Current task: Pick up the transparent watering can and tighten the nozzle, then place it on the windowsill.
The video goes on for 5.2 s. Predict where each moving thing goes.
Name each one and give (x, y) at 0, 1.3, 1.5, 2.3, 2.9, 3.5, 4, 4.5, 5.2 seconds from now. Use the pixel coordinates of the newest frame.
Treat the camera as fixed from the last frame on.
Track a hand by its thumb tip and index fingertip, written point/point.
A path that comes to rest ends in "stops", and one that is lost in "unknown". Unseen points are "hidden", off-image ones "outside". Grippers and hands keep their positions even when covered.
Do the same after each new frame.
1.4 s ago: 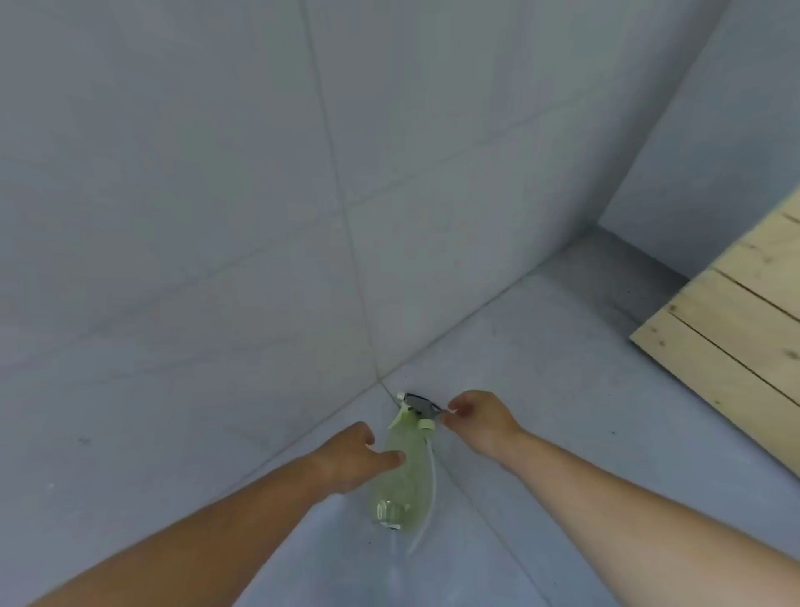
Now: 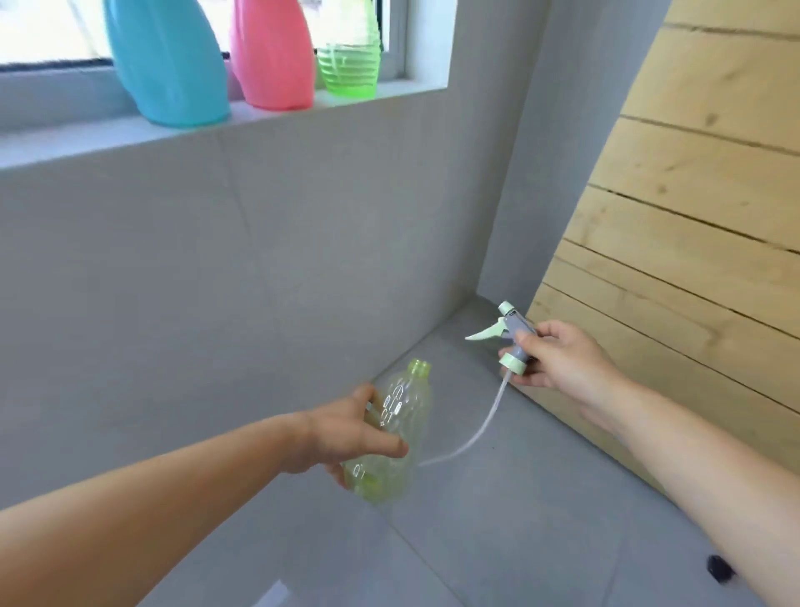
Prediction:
transparent yellow-green bottle: (391, 436) (499, 500) (496, 500) (497, 507) (503, 517) (502, 515) (493, 508) (495, 510) (505, 495)
grey and green spray nozzle with tube: (515, 330) (570, 354) (563, 354) (569, 359) (565, 359) (566, 364) (565, 359) (566, 363) (556, 339)
left hand: (401, 453)/(387, 420) (526, 525)/(495, 463) (520, 527)/(487, 467) (523, 535)/(492, 468) (522, 534)/(517, 488) (530, 533)/(515, 483) (523, 528)/(506, 480) (525, 528)/(509, 482) (539, 514)/(518, 476)
right hand: (517, 332)/(518, 342) (572, 364)/(568, 358) (555, 373)/(550, 355) (553, 393)/(540, 367) (557, 411)/(535, 371) (537, 394)/(533, 379) (542, 405)/(527, 371) (531, 395)/(535, 376) (545, 386)/(532, 364)

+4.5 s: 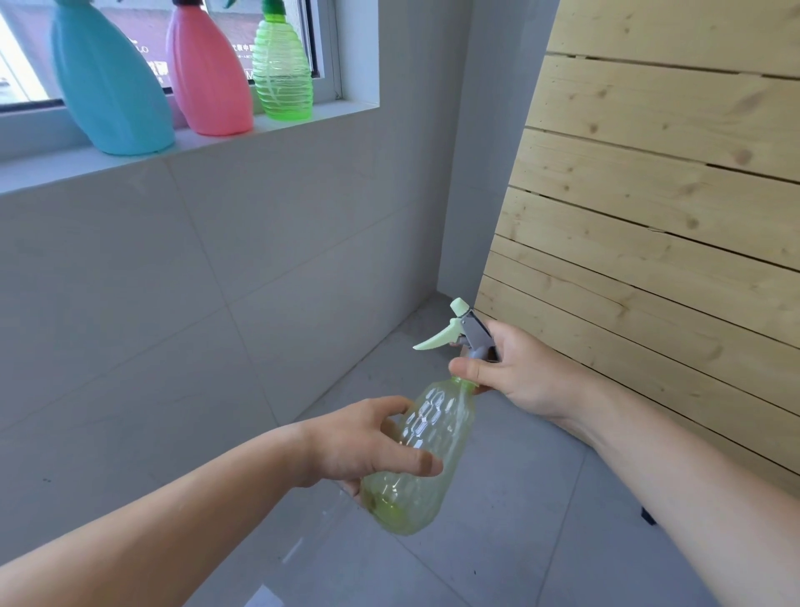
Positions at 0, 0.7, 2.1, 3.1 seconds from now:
transparent yellow-green bottle: (420, 457) (426, 443) (350, 324) outside
grey and green spray nozzle with tube: (472, 332) (461, 312) (320, 175) outside
left hand: (440, 465)/(435, 435) (447, 451)/(441, 429) (339, 282)/(356, 301) outside
right hand: (446, 360)/(451, 345) (453, 351)/(447, 335) (370, 333)/(359, 279) outside

